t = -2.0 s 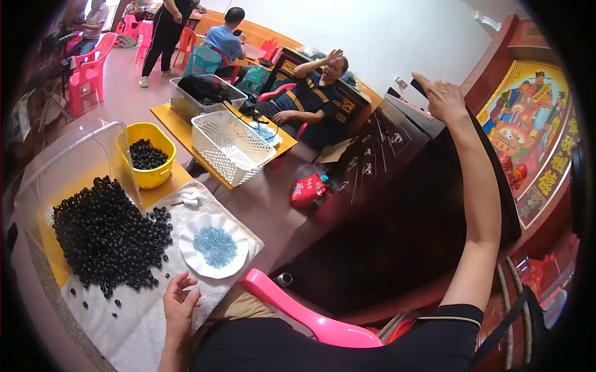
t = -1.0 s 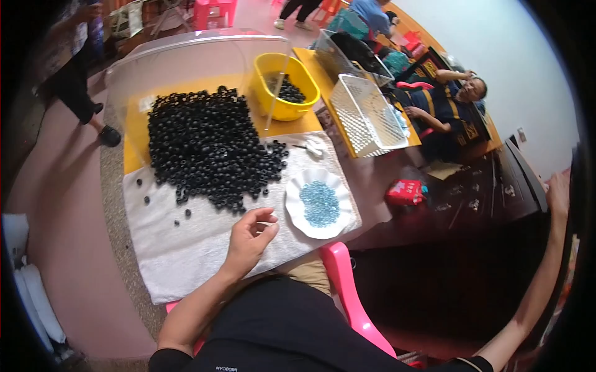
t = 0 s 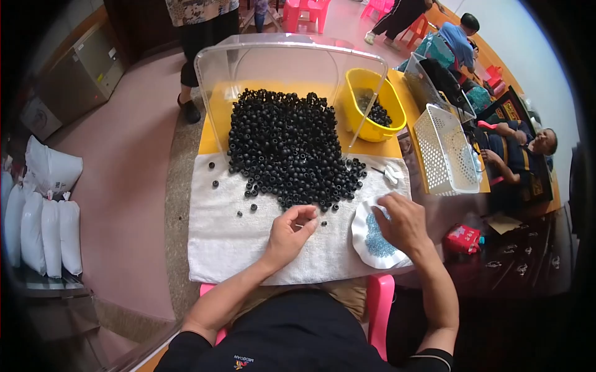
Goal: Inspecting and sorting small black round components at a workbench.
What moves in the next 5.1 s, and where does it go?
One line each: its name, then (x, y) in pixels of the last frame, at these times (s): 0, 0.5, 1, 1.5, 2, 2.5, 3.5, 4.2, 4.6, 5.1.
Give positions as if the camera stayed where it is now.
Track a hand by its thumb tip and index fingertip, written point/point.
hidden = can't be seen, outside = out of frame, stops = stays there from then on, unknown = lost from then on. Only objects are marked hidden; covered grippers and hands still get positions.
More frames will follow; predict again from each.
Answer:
black round bead: hidden hidden hidden hidden (343, 199) (337, 199) (320, 217) (321, 236) hidden hidden
left hand: (315, 224)/(315, 210) (300, 214)/(298, 202) (305, 215)/(304, 206) (308, 222)/(309, 213) (302, 220)/(301, 211) (303, 222)/(303, 213) (308, 220)/(308, 211) (315, 236)/(316, 225) (322, 240)/(323, 229) (323, 237)/(323, 227)
right hand: (379, 210)/(384, 207) (336, 209)/(340, 203) (342, 197)/(344, 189) (345, 199)/(344, 190) (344, 203)/(343, 194) (338, 204)/(338, 189) (320, 224)/(319, 208) (321, 239)/(324, 224) (322, 245)/(326, 230) (326, 239)/(329, 229)

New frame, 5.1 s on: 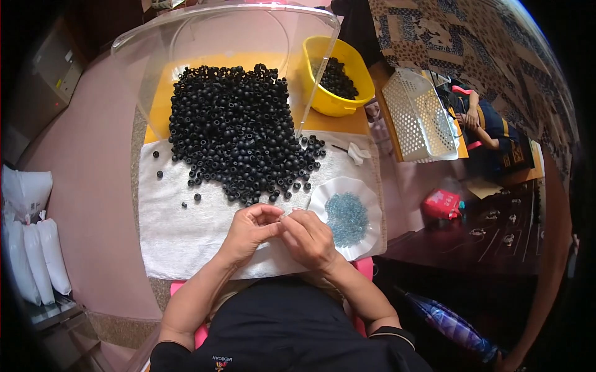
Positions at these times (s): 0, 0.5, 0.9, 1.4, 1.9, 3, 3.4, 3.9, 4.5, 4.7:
right hand: (285, 227)/(286, 218) (287, 230)/(284, 219) (340, 219)/(346, 208) (390, 219)/(391, 216) (380, 225)/(373, 228) (384, 213)/(378, 213) stops

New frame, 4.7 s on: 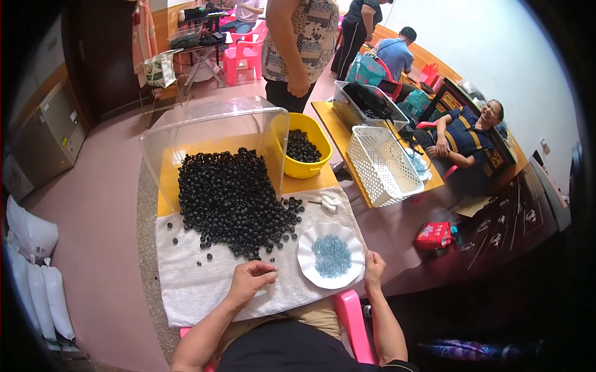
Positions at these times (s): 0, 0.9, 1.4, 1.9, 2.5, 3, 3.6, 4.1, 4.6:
right hand: (369, 252)/(363, 253) (359, 238)/(361, 232) (322, 255)/(318, 249) (319, 250)/(317, 248) (319, 253)/(320, 253) (317, 256)/(320, 255) (320, 257)/(315, 251) (323, 253)/(325, 252) (314, 261)/(311, 259)

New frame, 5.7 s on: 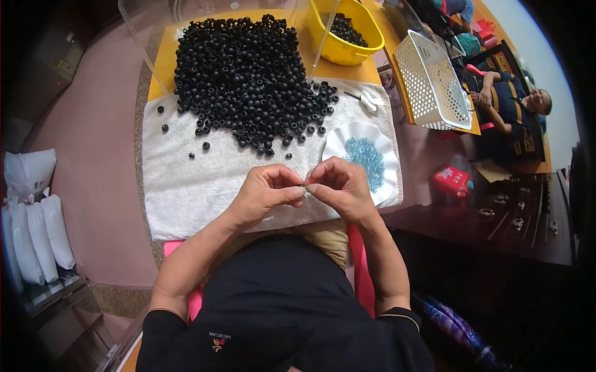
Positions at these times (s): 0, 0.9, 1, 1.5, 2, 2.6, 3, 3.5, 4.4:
black round bead: (304, 187) hidden hidden hidden (268, 151) hidden hidden hidden hidden
small black cylindrical insert: (289, 156) (289, 156) (289, 156) (289, 156) (289, 156) (290, 155) (293, 160) (290, 163) (298, 176)
tiny translucent blue bead: (304, 184) hidden hidden hidden hidden (281, 155) (289, 163) hidden hidden
left hand: (301, 190)/(300, 184) (297, 186)/(299, 181) (297, 186)/(299, 181) (296, 185)/(298, 181) (257, 148)/(257, 143) (274, 157)/(273, 152) (284, 168)/(285, 163) (286, 171)/(288, 164) (292, 178)/(298, 171)
right hand: (312, 189)/(313, 178) (308, 189)/(307, 180) (307, 189)/(307, 180) (305, 194)/(303, 183) (299, 163)/(294, 154) (294, 161)/(292, 152) (297, 161)/(294, 155) (296, 165)/(290, 162) (304, 174)/(301, 173)

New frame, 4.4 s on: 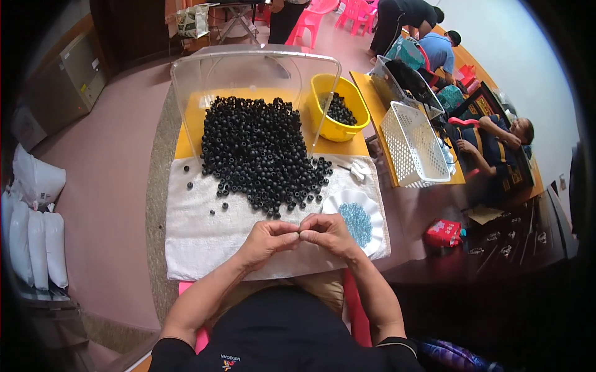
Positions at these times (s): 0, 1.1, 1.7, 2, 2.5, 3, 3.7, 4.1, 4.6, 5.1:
black round bead: hidden (301, 240) (300, 234) (300, 230) (299, 228) (297, 228) (295, 232) (298, 230) stops
right hand: (304, 231)/(302, 231) (305, 244)/(305, 242) (305, 238)/(304, 236) (302, 234)/(301, 226) (303, 236)/(304, 225) (298, 236)/(304, 225) (296, 238)/(298, 234) (295, 235)/(298, 228) stops

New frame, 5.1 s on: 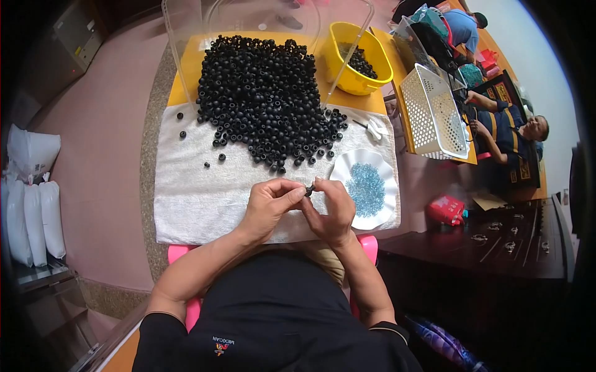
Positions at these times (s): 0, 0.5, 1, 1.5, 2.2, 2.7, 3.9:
black round bead: (309, 191) (306, 195) (304, 191) (288, 194) (268, 198) hidden hidden
left hand: (299, 191)/(303, 188) (299, 193)/(302, 194) (299, 191)/(301, 188) (280, 204)/(282, 198) (267, 202)/(268, 192) (257, 197)/(260, 194) (274, 205)/(273, 202)
right hand: (306, 196)/(317, 181) (304, 196)/(312, 186) (305, 197)/(312, 188) (310, 194)/(311, 189) (306, 206)/(302, 201) (296, 204)/(289, 196) (285, 210)/(283, 202)

